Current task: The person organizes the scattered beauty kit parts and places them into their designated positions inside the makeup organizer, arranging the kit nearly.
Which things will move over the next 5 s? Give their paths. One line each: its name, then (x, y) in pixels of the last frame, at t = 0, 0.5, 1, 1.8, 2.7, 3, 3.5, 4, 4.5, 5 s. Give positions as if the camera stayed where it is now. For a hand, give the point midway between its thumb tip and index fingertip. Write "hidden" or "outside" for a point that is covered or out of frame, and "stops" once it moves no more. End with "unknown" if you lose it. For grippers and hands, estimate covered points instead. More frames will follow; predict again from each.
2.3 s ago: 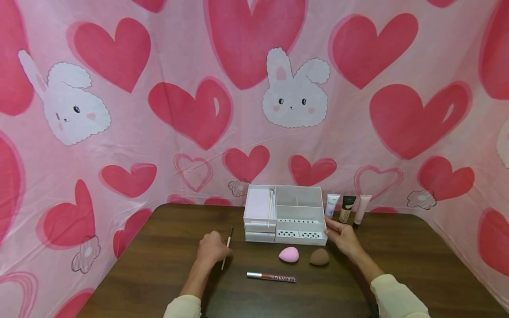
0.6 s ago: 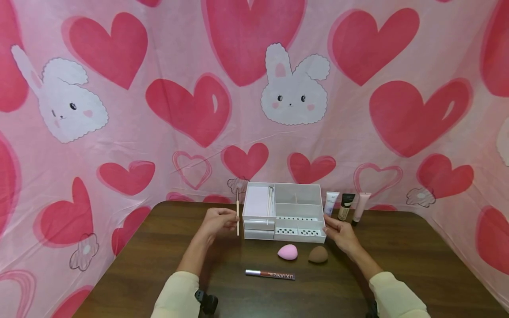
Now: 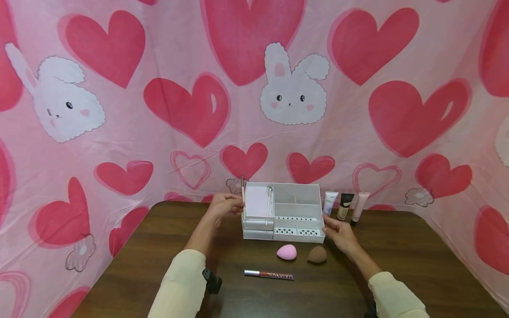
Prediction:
thin cream-handled makeup brush: (243, 199) (248, 192) (252, 192) (262, 197) (262, 198) (264, 200) stops
left hand: (243, 203) (248, 197) (252, 198) (261, 209) (261, 210) (261, 210) (260, 204) (249, 196) (244, 201) (245, 203)

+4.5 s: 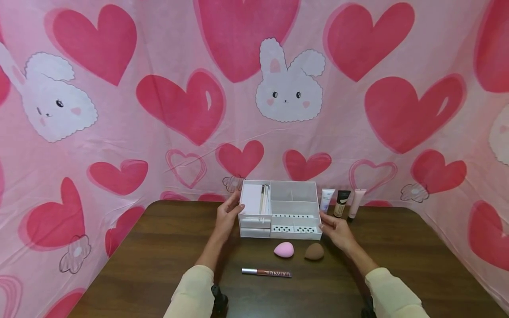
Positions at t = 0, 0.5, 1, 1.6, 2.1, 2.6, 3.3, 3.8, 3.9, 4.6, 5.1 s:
red lip gloss with silver cap: (266, 272) (266, 272) (266, 272) (266, 272) (266, 272) (266, 272) (266, 272) (265, 274) (265, 274) (268, 266) (280, 246)
right hand: (321, 221) (321, 221) (321, 220) (321, 220) (323, 218) (293, 243) (266, 278) (263, 280) (262, 281) (265, 271) (277, 250)

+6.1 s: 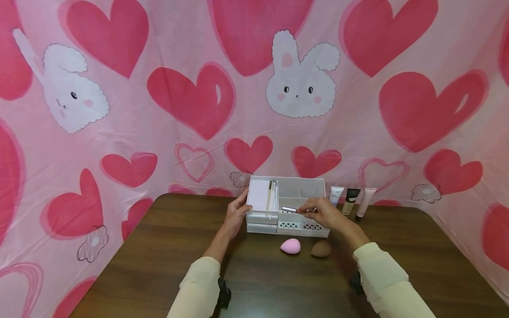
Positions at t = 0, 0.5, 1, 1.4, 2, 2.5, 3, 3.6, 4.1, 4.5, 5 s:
right hand: (302, 215) (300, 210) (299, 212) (299, 213) (300, 213) (300, 213) (302, 212) (307, 208) (298, 231) (294, 246) (294, 248)

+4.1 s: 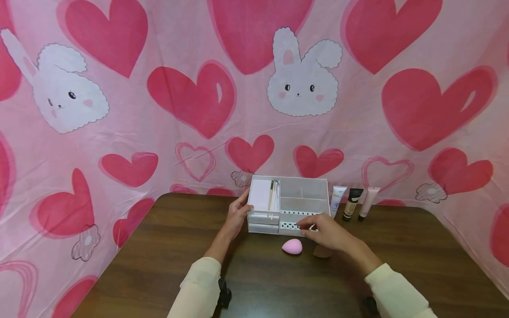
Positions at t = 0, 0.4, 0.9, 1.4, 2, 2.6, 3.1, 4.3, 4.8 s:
pink makeup sponge: (293, 246) (292, 247) (292, 245) (292, 245) (294, 239) (299, 222) (298, 219) (292, 224) (292, 225)
right hand: (300, 232) (296, 247) (296, 249) (295, 249) (297, 241) (303, 225) (301, 221) (294, 226) (294, 226)

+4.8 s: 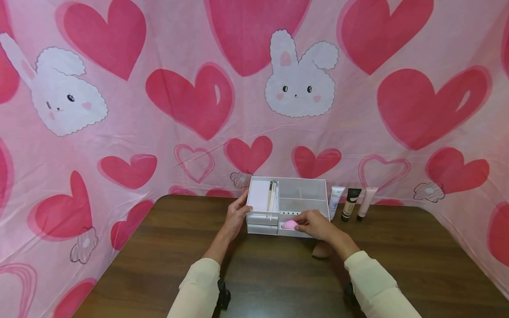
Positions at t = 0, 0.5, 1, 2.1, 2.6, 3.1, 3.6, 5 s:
brown makeup sponge: (321, 251) (321, 251) (321, 251) (323, 249) (323, 248) (321, 238) (316, 225) (310, 224)
right hand: (293, 227) (297, 227) (308, 231) (325, 252) (325, 252) (323, 240) (319, 227) (312, 227)

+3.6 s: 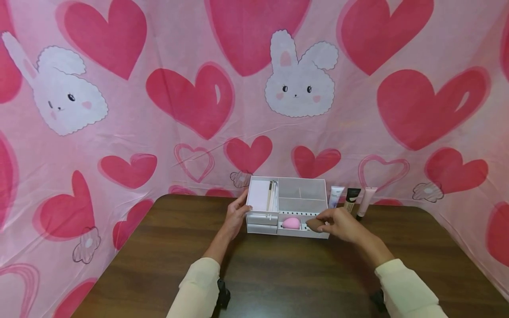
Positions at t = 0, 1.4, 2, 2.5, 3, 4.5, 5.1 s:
right hand: (318, 226) (311, 227) (312, 227) (313, 226) (320, 223) (373, 191) (371, 196)

